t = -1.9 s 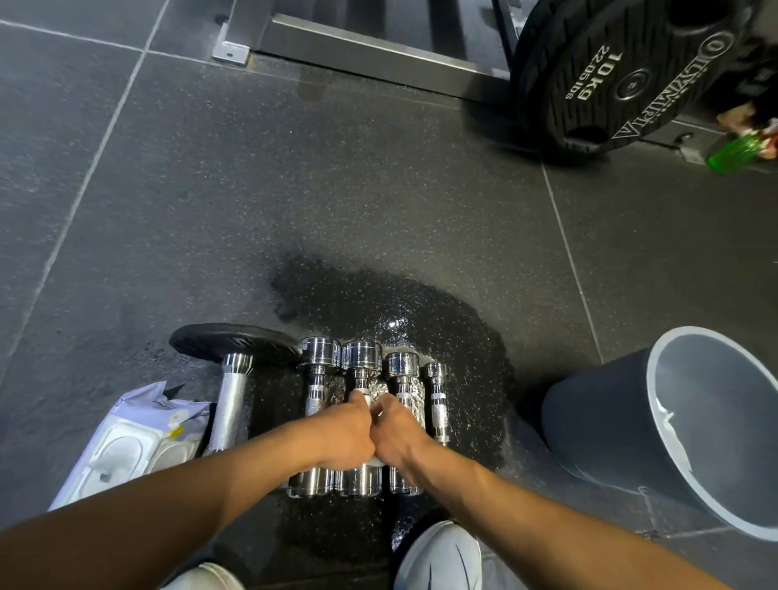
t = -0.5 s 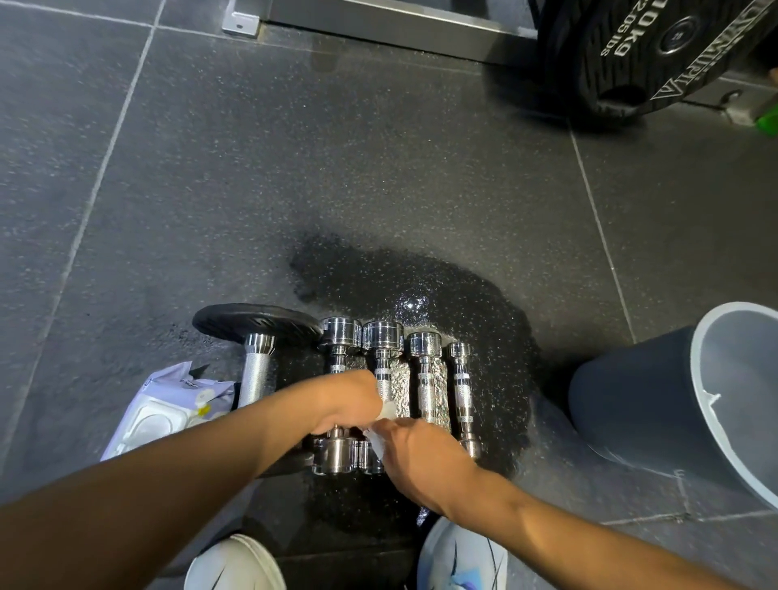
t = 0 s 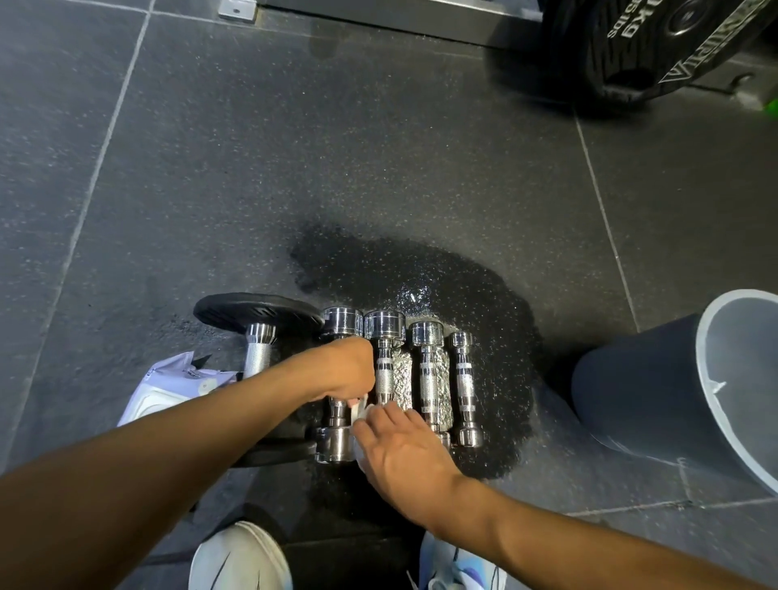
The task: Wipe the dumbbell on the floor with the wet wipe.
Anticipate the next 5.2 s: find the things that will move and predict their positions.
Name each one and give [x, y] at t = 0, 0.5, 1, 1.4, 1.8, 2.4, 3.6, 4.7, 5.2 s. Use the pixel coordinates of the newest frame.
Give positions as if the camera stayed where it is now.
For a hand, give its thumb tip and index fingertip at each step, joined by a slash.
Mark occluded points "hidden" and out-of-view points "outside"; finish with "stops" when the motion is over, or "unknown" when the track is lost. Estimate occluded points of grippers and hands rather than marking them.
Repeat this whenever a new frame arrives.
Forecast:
white wet wipe: [360, 432] [360, 421] [398, 406] [395, 406] [432, 378] [429, 407] [422, 327] [431, 318] [422, 327]
medium chrome dumbbell: [429, 384] [429, 384] [429, 384] [429, 384] [429, 384] [429, 384] [443, 394] [435, 390] [438, 390]
left hand: [348, 382]/[359, 385] [354, 372]/[363, 378] [356, 377]/[367, 383] [355, 375]/[363, 383] [356, 373]/[367, 383] [428, 400]/[413, 397] [408, 370]/[405, 383] [399, 356]/[404, 361] [403, 362]/[408, 366]
right hand: [369, 452]/[362, 416] [368, 443]/[357, 410] [412, 443]/[402, 402] [414, 420]/[408, 404] [442, 376]/[436, 371] [450, 382]/[429, 378] [439, 352]/[432, 337] [427, 354]/[410, 335] [417, 326]/[417, 337]

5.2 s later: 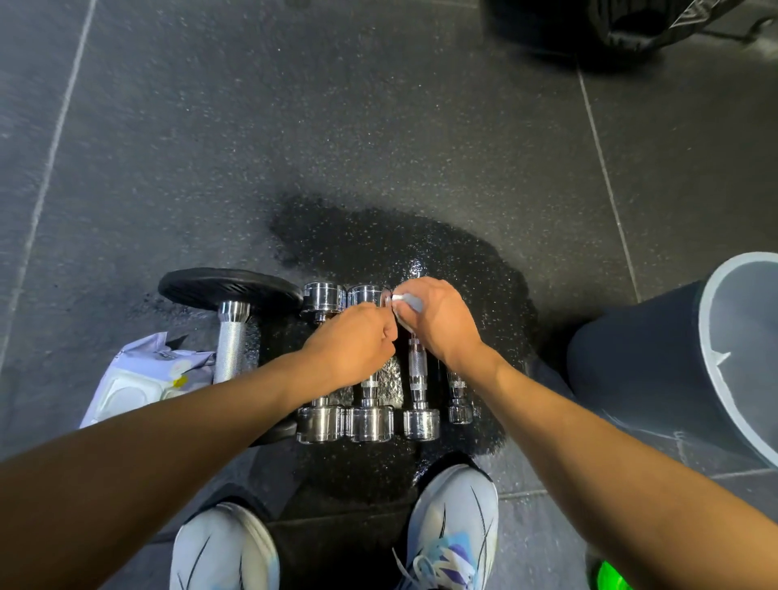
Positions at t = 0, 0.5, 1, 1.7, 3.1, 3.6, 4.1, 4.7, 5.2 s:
white wet wipe: [408, 302] [428, 338] [416, 302] [403, 366] [405, 420] [415, 413] [417, 385] [410, 371] [412, 351]
left hand: [386, 338]/[392, 343] [383, 335]/[388, 341] [379, 333]/[387, 335] [381, 341]/[425, 316] [394, 368]/[439, 358] [387, 365]/[439, 357] [375, 358]/[431, 353] [378, 356]/[409, 351] [377, 349]/[403, 341]
right hand: [403, 301]/[403, 312] [424, 340]/[422, 335] [428, 304]/[422, 291] [415, 367]/[409, 364] [400, 415]/[408, 408] [420, 439]/[419, 419] [429, 388]/[427, 383] [403, 364]/[419, 359] [406, 356]/[424, 351]

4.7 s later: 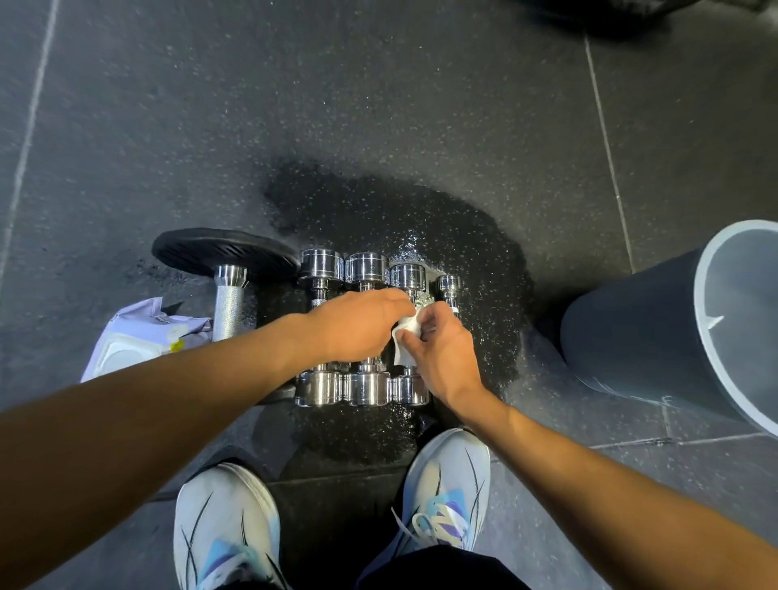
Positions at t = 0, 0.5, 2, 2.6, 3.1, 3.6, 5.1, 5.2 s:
white wet wipe: [407, 338] [409, 319] [409, 271] [417, 294] [415, 307] [408, 318] [404, 319] [402, 351]
left hand: [376, 323]/[406, 318] [375, 316]/[400, 309] [373, 290]/[385, 286] [371, 285]/[388, 273] [359, 267]/[377, 268] [371, 313]/[358, 325] [365, 320]/[352, 321] [359, 321]/[349, 326]
right hand: [400, 331]/[416, 326] [404, 323]/[421, 318] [409, 344]/[389, 314] [409, 315]/[419, 306] [406, 308]/[412, 307] [400, 311]/[409, 313] [406, 310]/[416, 317] [426, 347]/[432, 340]

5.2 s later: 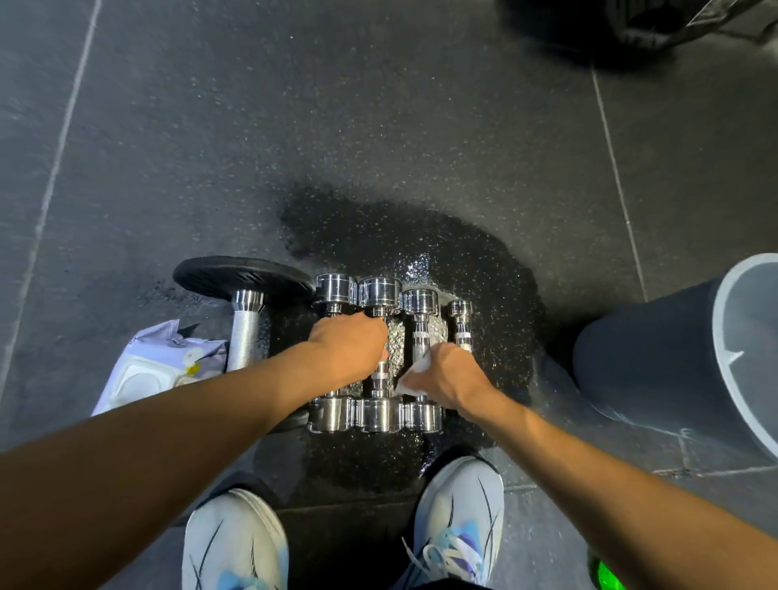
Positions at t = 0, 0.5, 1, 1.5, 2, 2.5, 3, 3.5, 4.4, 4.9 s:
white wet wipe: [415, 375] [421, 367] [415, 363] [421, 372] [410, 331] [413, 342] [417, 344] [410, 362] [412, 345] [413, 349]
right hand: [438, 371]/[444, 364] [403, 372]/[432, 367] [443, 357]/[429, 308] [409, 376]/[427, 374] [401, 379]/[394, 368] [423, 360]/[406, 334] [430, 355]/[403, 335] [426, 361]/[415, 351] [407, 340]/[405, 350] [409, 343]/[404, 347]

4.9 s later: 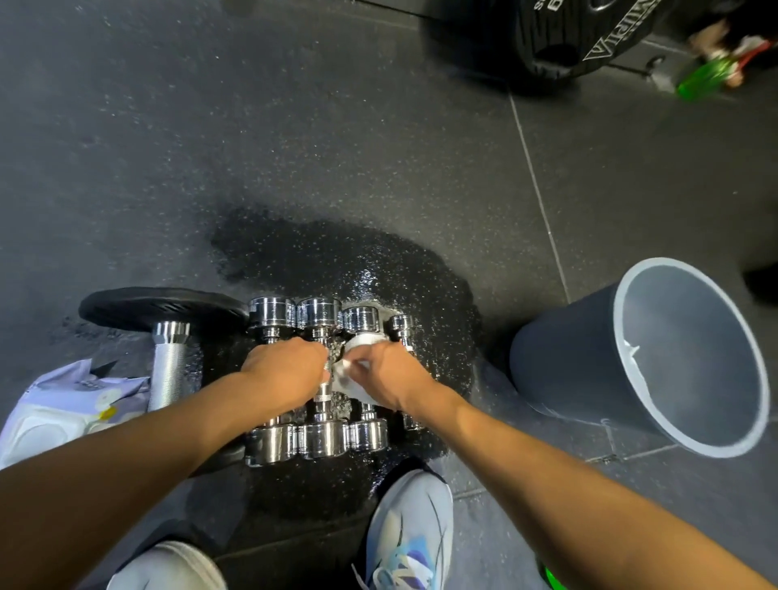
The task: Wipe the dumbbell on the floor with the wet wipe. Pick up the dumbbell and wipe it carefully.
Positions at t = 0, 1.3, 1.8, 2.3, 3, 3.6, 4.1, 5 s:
white wet wipe: [355, 367] [398, 327] [395, 355] [406, 265] hidden hidden hidden hidden
smallest chrome dumbbell: [402, 336] [401, 375] [396, 373] [465, 275] hidden hidden hidden hidden
left hand: [321, 369]/[309, 371] [323, 369]/[307, 374] [322, 370]/[307, 372] [346, 308]/[296, 336] unknown
right hand: [349, 363]/[346, 367] [390, 330]/[420, 323] [383, 357]/[405, 361] [403, 251]/[389, 272] unknown

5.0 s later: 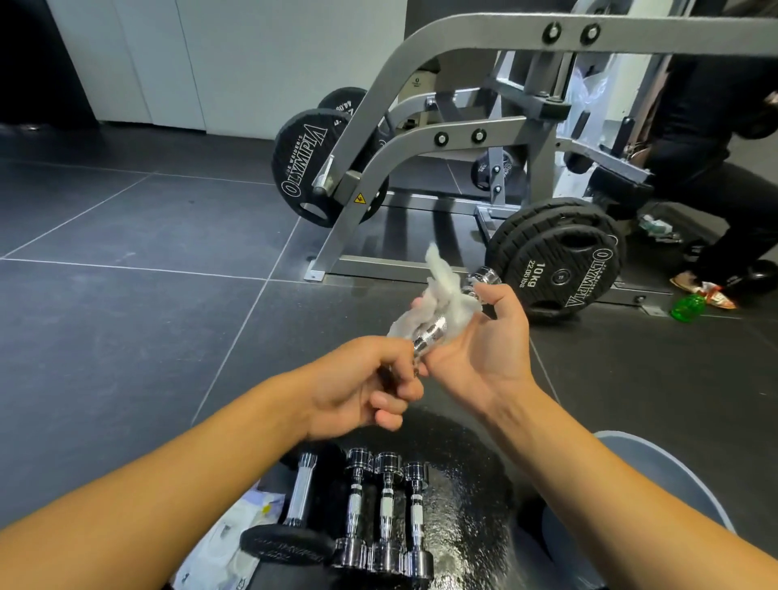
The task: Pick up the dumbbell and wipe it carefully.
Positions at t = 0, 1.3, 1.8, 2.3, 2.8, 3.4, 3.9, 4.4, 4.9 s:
white wet wipe: [438, 304] [443, 301] [461, 317] [464, 323] [466, 320] [493, 306] [507, 322] [504, 313] [489, 325]
smallest chrome dumbbell: [440, 326] [454, 324] [453, 334] [466, 336] [466, 339] [458, 343] [466, 359] [466, 361] [462, 370]
left hand: [412, 381]/[424, 368] [418, 397]/[432, 380] [424, 407]/[425, 391] [439, 394]/[426, 355] [421, 388]/[413, 303] [436, 415]/[460, 398] [436, 412]/[431, 380] [445, 429]/[446, 400] [460, 441]/[445, 420]
right hand: [472, 282]/[439, 289] [456, 276]/[408, 288] [469, 262]/[458, 288] [463, 279]/[467, 302] [460, 288]/[469, 308] [526, 254]/[469, 268] [514, 273]/[499, 293] [524, 262]/[505, 282] [487, 277]/[485, 302]

